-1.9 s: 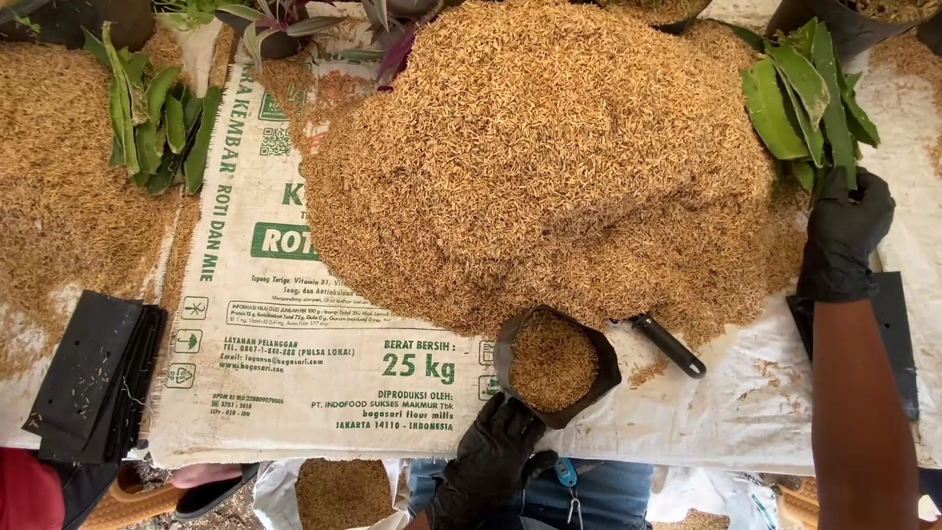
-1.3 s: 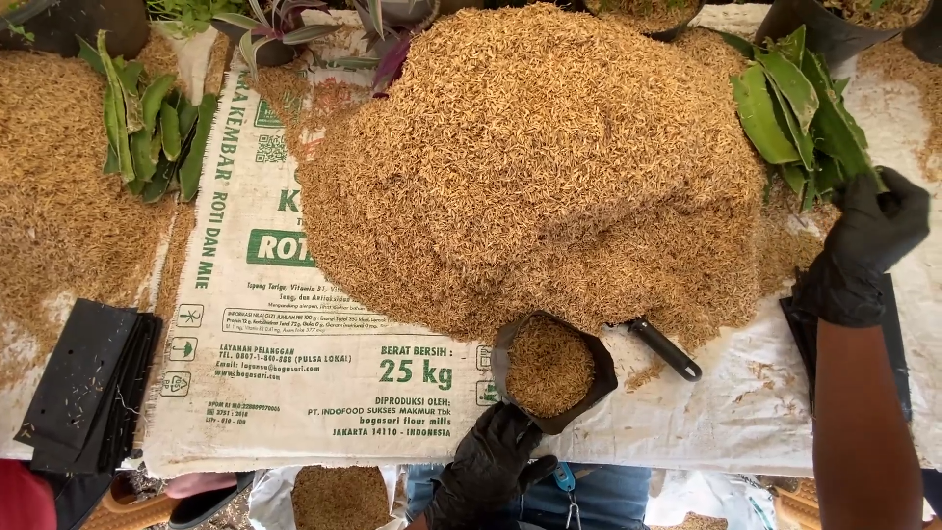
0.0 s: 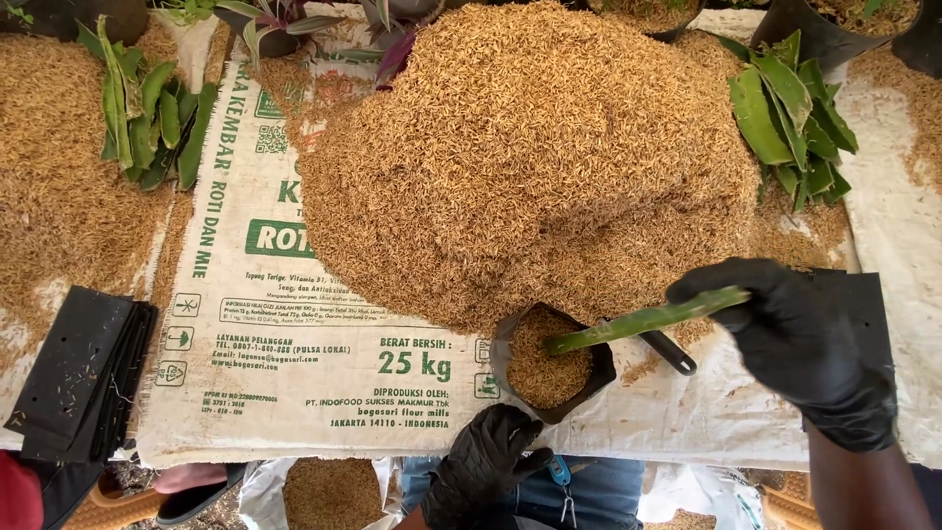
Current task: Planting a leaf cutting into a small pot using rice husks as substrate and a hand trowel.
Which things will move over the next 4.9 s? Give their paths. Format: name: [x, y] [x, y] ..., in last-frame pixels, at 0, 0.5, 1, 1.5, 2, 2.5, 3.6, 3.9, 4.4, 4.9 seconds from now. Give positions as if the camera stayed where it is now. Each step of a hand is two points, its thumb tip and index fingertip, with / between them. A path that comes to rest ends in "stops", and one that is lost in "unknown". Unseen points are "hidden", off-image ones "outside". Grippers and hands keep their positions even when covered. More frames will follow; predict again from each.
long green leaf cutting: [648, 319] [598, 324] [593, 326] [580, 336] [576, 337] [583, 331] [581, 349] [588, 352] [587, 349] [596, 356]
black hand trowel: [649, 334] [649, 334] [649, 334] [649, 334] [649, 334] [649, 334] [649, 334] [646, 324] [637, 318] [648, 319]
left hand: [551, 452]/[538, 421] [534, 442]/[513, 420] [544, 421]/[480, 340] [541, 410]/[487, 336] [543, 409]/[488, 334] [512, 410]/[474, 338] [593, 368]/[593, 326] [597, 366]/[601, 337] [586, 358]/[584, 313] [597, 369]/[601, 336]
right hand: [709, 294]/[685, 288] [585, 352]/[568, 317] [561, 356]/[547, 344] [553, 361]/[547, 345] [549, 363]/[542, 339] [549, 358]/[545, 337] [580, 375]/[569, 324] [673, 324]/[673, 309] [627, 331]/[644, 323] [645, 332]/[654, 316]

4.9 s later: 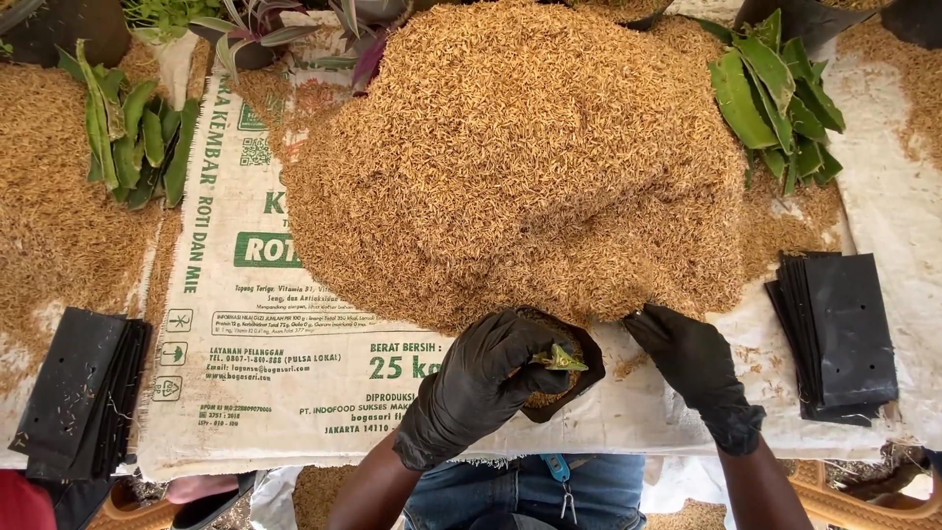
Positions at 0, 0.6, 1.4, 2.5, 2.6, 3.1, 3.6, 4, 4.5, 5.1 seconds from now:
black hand trowel: [633, 314] [657, 339] [603, 313] [701, 344] [684, 320] [650, 308] [639, 344] [631, 325] [607, 339] [608, 340]
left hand: [563, 372]/[566, 338] [559, 369]/[553, 327] [555, 363]/[549, 324] [558, 369]/[545, 327] [558, 367]/[549, 329] [558, 367]/[550, 329] [563, 368]/[554, 329] [558, 367]/[552, 329] [560, 363]/[552, 326] [564, 365]/[560, 328]
right hand: [630, 326]/[640, 309] [666, 361]/[674, 330] [634, 369]/[639, 321] [727, 363]/[718, 368] [703, 339]/[699, 337] [673, 331]/[681, 307] [664, 380]/[662, 335] [670, 378]/[678, 324] [647, 382]/[644, 338] [643, 385]/[646, 338]

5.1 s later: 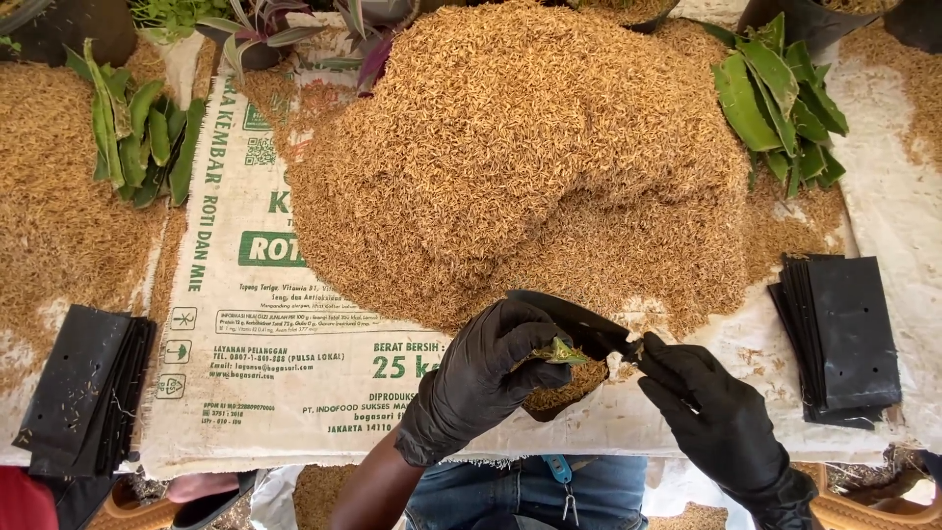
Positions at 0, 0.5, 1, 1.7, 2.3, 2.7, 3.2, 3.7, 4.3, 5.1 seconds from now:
black hand trowel: [614, 340] [605, 343] [609, 334] [669, 316] [650, 337] [616, 311] [645, 333] [633, 320] [618, 326] [601, 338]
left hand: [570, 364]/[567, 327] [566, 360]/[563, 328] [562, 364]/[561, 328] [564, 367]/[557, 328] [566, 366]/[561, 330] [551, 360]/[559, 318] [565, 368]/[556, 330] stops
right hand: [647, 386]/[650, 339] [639, 387]/[637, 349] [641, 383]/[646, 339] [696, 371]/[702, 335] [667, 358]/[669, 362] [630, 326]/[634, 306] [672, 369]/[672, 324] [669, 372]/[677, 323] [659, 379]/[658, 333] [633, 391]/[634, 346]

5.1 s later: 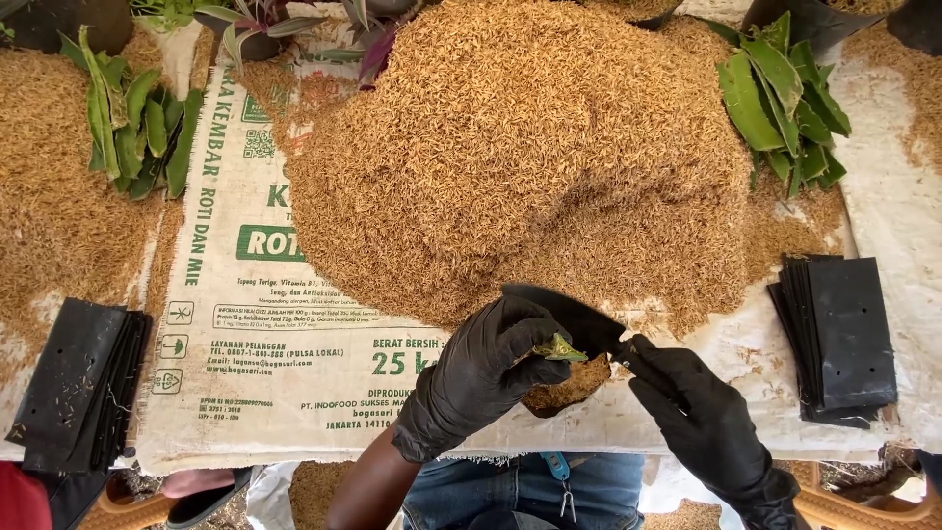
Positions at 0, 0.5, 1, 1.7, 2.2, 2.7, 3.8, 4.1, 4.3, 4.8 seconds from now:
long green leaf cutting: [558, 349] [558, 351] [558, 351] [561, 353] [583, 358] [577, 372] [579, 350] stops
black hand trowel: [605, 336] [614, 326] [626, 321] [662, 318] [640, 301] [676, 339] [669, 413] [667, 427] [640, 430] [644, 420]
left hand: [568, 361]/[568, 324] [565, 367]/[561, 327] [566, 365]/[561, 329] [569, 371]/[562, 332] [581, 371]/[587, 330] [564, 352]/[592, 342] [564, 357]/[581, 333] stops
right hand: [637, 389]/[638, 344] [647, 383]/[655, 342] [660, 382]/[667, 339] [683, 347]/[681, 337] [658, 325]/[669, 300] [717, 378]/[723, 333] [727, 449]/[706, 399] [724, 460]/[699, 406] [688, 453]/[662, 410] [700, 441]/[674, 434]

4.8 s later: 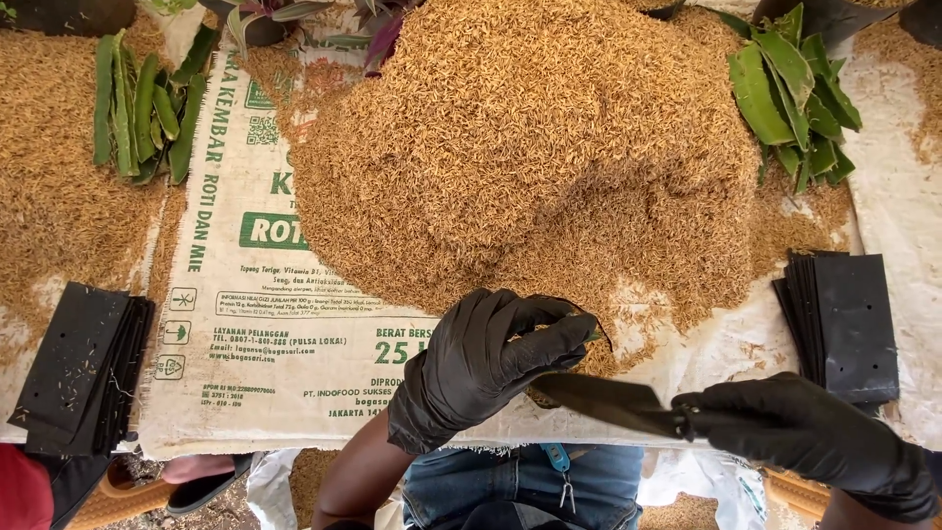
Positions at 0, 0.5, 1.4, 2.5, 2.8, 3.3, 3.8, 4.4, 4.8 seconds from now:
black hand trowel: [648, 411] [634, 400] [607, 394] [662, 360] [653, 356] [672, 388] [643, 396] [689, 345] [631, 296]
right hand: [704, 433]/[678, 426] [693, 420]/[665, 412] [652, 412]/[629, 404] [721, 409]/[707, 356] [707, 402]/[696, 351] [753, 445]/[723, 415] [709, 439]/[688, 384] [731, 377]/[717, 360] [658, 328]/[654, 299]

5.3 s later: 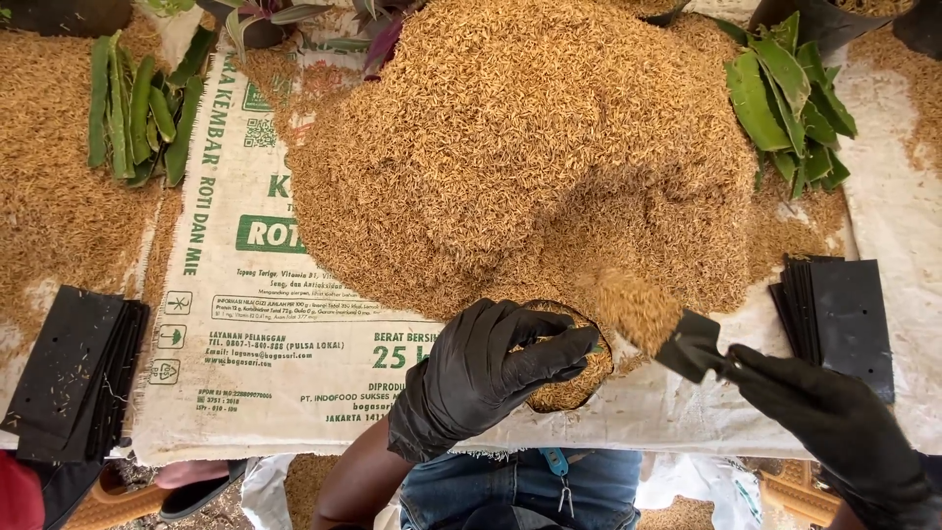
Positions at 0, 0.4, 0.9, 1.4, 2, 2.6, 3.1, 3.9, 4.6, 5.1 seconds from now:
black hand trowel: [692, 347] [642, 406] [639, 408] [623, 412] [634, 409] [664, 384] [671, 372] [672, 393] [718, 294] [733, 383]
left hand: [565, 348]/[591, 330] [568, 348]/[591, 330] [557, 345]/[591, 326] [564, 341]/[591, 332] [557, 343]/[588, 331] [576, 359]/[576, 302] [574, 370]/[571, 314] [541, 418]/[536, 373] [567, 420]/[571, 396] [541, 409]/[562, 397]
right hand: [749, 401]/[740, 352] [709, 437]/[679, 391] [702, 432]/[670, 398] [689, 436]/[657, 392] [700, 442]/[671, 392] [734, 434]/[711, 391] [739, 421]/[719, 372] [747, 437]/[718, 387] [706, 361]/[696, 322] [668, 388]/[663, 361]

